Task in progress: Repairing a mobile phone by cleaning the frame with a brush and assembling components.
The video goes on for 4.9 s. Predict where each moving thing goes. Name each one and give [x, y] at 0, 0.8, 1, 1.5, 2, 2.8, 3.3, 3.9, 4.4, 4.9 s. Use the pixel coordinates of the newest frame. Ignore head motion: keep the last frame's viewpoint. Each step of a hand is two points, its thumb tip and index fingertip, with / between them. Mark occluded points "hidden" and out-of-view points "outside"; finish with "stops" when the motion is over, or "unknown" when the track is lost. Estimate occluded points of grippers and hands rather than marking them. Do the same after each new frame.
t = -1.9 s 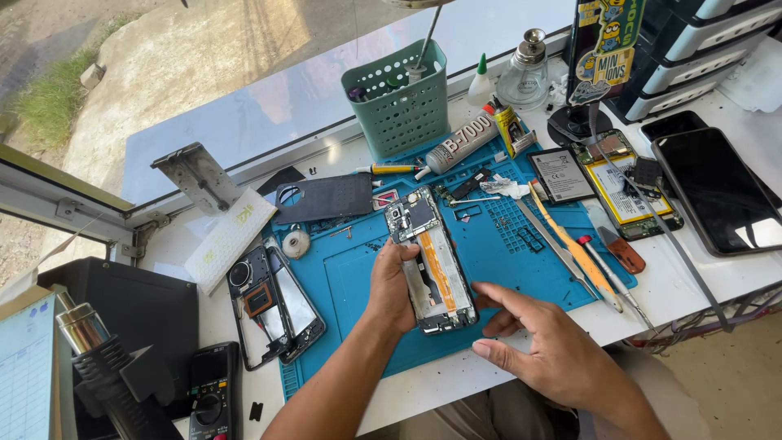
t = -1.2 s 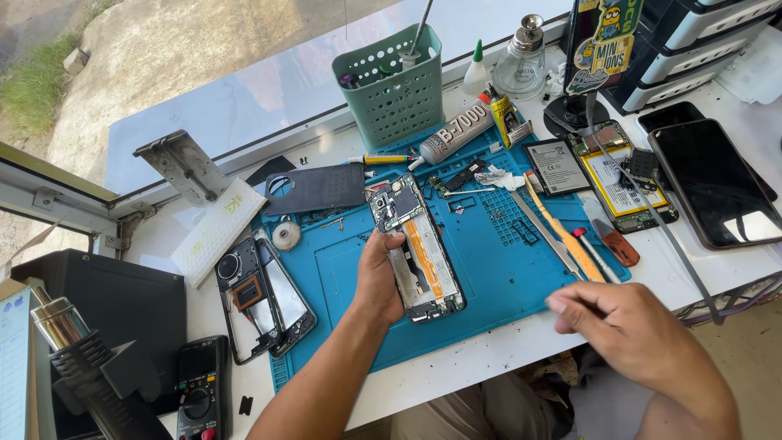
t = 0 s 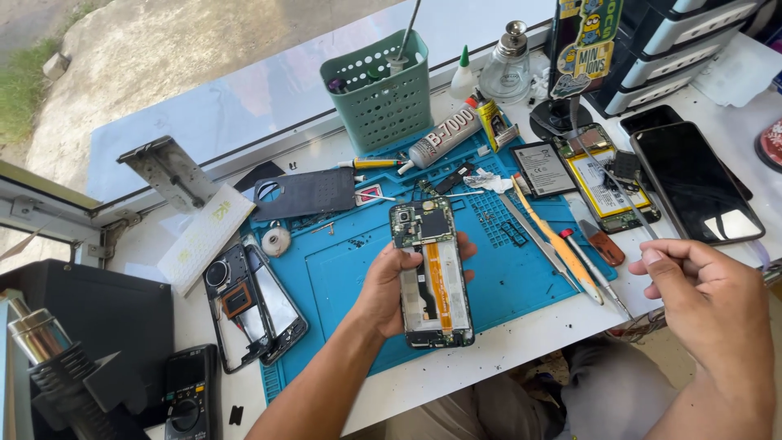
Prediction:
opened smartphone with gold-printed screen film: [431, 274] [439, 283] [438, 286] [435, 282] [437, 280] [439, 280] [439, 280] [431, 266] [430, 255] [440, 267]
phone battery with white label: [544, 170] [544, 170] [529, 170] [543, 160] [599, 170] [584, 233] [567, 272] [507, 272] [470, 288] [449, 287]
left hand: [421, 253]/[448, 224] [433, 259]/[457, 236] [430, 262]/[459, 240] [428, 257]/[452, 228] [425, 254]/[446, 226] [429, 255]/[449, 226] [430, 255]/[448, 227] [418, 250]/[441, 226] [422, 251]/[440, 223] [402, 239]/[453, 233]
right hand: [654, 255]/[640, 251] [553, 206]/[532, 158] [552, 201]/[510, 138] [554, 199]/[520, 124] [649, 172]/[573, 119] [640, 247]/[578, 205] [582, 266]/[592, 211] [518, 262]/[502, 245] [483, 279]/[483, 240] [460, 282]/[466, 239]

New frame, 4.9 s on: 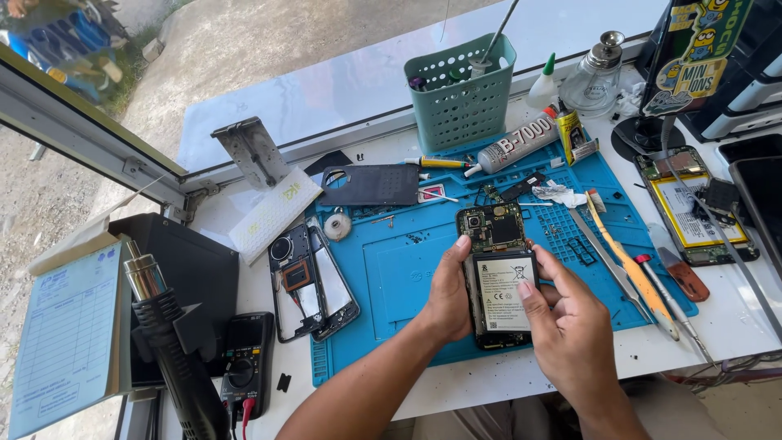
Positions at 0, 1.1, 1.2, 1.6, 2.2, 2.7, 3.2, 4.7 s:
opened smartphone with gold-printed screen film: [500, 271] [498, 277] [497, 277] [497, 277] [496, 275] [495, 274] [485, 276] [481, 275]
phone battery with white label: [507, 292] [500, 297] [499, 298] [499, 298] [499, 293] [498, 293] [488, 293] [484, 294]
left hand: [463, 238]/[515, 240] [503, 259]/[511, 233] [506, 264]/[511, 233] [505, 262]/[512, 233] [500, 255]/[512, 234] [500, 253]/[514, 236] [496, 248]/[490, 249] [490, 248]/[476, 230]
right hand: [521, 288]/[531, 247] [510, 291]/[529, 255] [509, 290]/[528, 252] [508, 290]/[528, 250] [512, 299]/[529, 258] [516, 305]/[521, 270] [505, 316]/[517, 279] [501, 320]/[518, 279]

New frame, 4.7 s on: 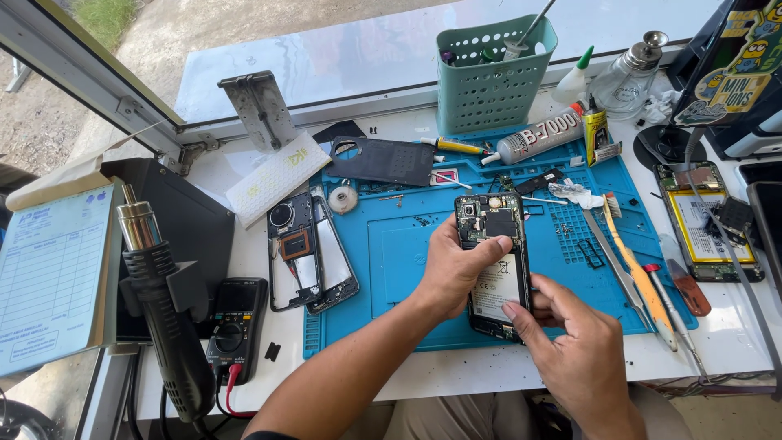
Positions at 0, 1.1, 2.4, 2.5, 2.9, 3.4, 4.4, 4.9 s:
opened smartphone with gold-printed screen film: [494, 266] [497, 268] [543, 292] [543, 294] [544, 293] [544, 294] [528, 271] [517, 270]
phone battery with white label: [495, 286] [497, 288] [533, 314] [533, 314] [533, 314] [533, 314] [524, 293] [515, 286]
left hand: [508, 240]/[493, 220] [509, 244]/[498, 218] [547, 306]/[560, 292] [547, 307]/[560, 293] [548, 306]/[561, 294] [547, 306]/[560, 294] [531, 280]/[547, 263] [510, 254]/[529, 241]
right hand: [510, 314]/[532, 275] [510, 311]/[528, 275] [574, 286]/[560, 267] [575, 286]/[561, 266] [574, 287]/[561, 259] [573, 286]/[563, 260] [550, 283]/[564, 237] [526, 297]/[517, 270]

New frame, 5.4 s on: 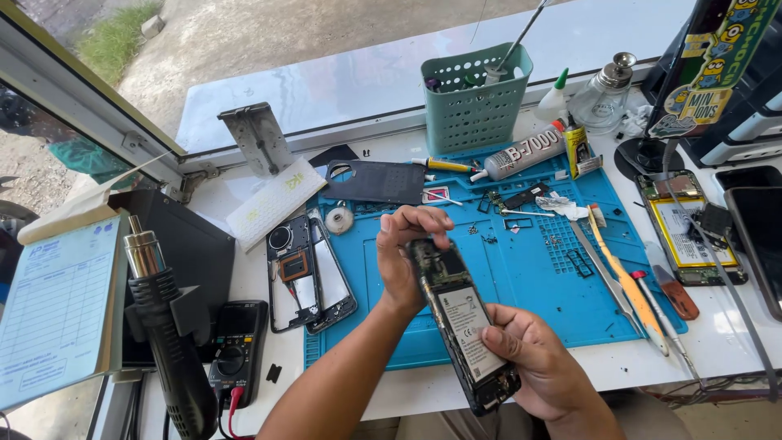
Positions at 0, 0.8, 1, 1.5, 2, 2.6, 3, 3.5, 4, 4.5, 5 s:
opened smartphone with gold-printed screen film: [461, 323] [464, 334] [465, 336] [463, 356] [471, 346] stops
left hand: [384, 219]/[434, 232] [406, 248]/[449, 253] [418, 248]/[447, 251] [438, 249]/[464, 267] [468, 262]/[469, 270] [472, 267]/[471, 272] [473, 267]/[471, 271] [474, 264]/[470, 272] stops
right hand: [484, 330]/[458, 312] [478, 338]/[453, 327] [477, 338]/[456, 332] [468, 337]/[438, 312] [477, 324]/[450, 322] [476, 328]/[453, 328] [476, 327]/[454, 331] [477, 327]/[453, 332] [479, 325]/[451, 321] [480, 325]/[449, 320] [481, 326]/[454, 332]

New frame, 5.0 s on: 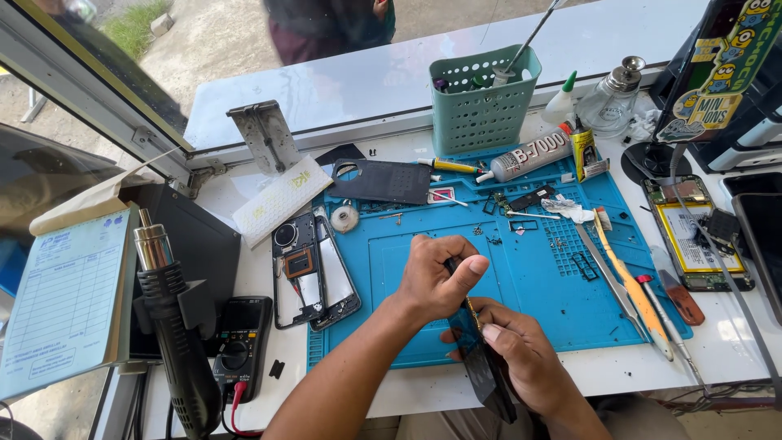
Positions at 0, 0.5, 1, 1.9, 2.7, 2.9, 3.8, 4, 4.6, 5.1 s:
opened smartphone with gold-printed screen film: [478, 343] [477, 344] [475, 343] [493, 310] [533, 263] [531, 260] [535, 261] [536, 262] [551, 271] [520, 279]
left hand: [484, 260]/[477, 274] [487, 259]/[478, 273] [487, 255]/[476, 272] [452, 227]/[460, 197] [513, 263]/[521, 238] [514, 260]/[522, 237] [517, 264]/[529, 236] [517, 265]/[528, 233] [526, 283]/[534, 245] [496, 256]/[488, 216]
right hand: [486, 325]/[459, 331] [486, 325]/[452, 315] [486, 322]/[452, 314] [503, 348]/[484, 287] [547, 299]/[552, 254] [544, 294]/[541, 251] [545, 296]/[547, 250] [545, 297]/[549, 249] [561, 306]/[562, 256] [541, 312]/[538, 262]

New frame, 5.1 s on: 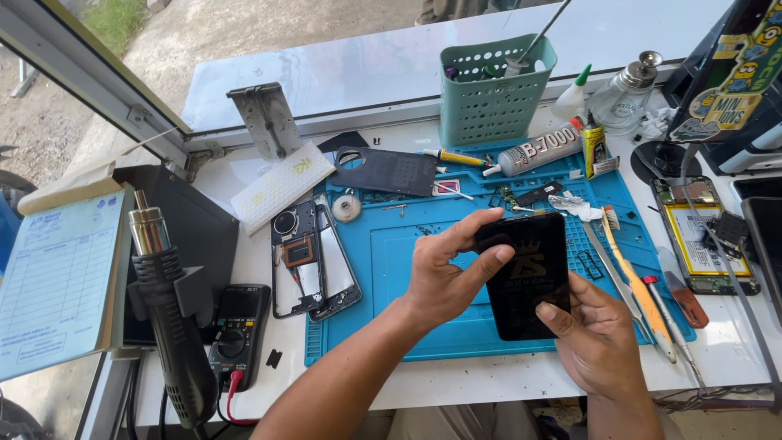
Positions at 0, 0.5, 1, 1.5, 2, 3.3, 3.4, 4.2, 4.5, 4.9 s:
opened smartphone with gold-printed screen film: [527, 277] [525, 278] [525, 279] [512, 282] [504, 283] [523, 281] [524, 281] [517, 276] [517, 271] [561, 249]
left hand: [504, 254]/[498, 212] [503, 248]/[497, 213] [501, 247]/[497, 211] [488, 228]/[481, 204] [484, 223]/[480, 208] [499, 245]/[497, 216] [500, 244]/[497, 215] [495, 234]/[492, 205] [495, 228]/[485, 192] [522, 259]/[515, 219]
right hand: [545, 312]/[544, 260] [542, 313]/[545, 261] [541, 313]/[544, 262] [532, 310]/[526, 265] [530, 330]/[516, 270] [546, 338]/[544, 268] [545, 338]/[544, 269] [539, 332]/[540, 267] [536, 326]/[536, 262] [557, 303]/[584, 241]

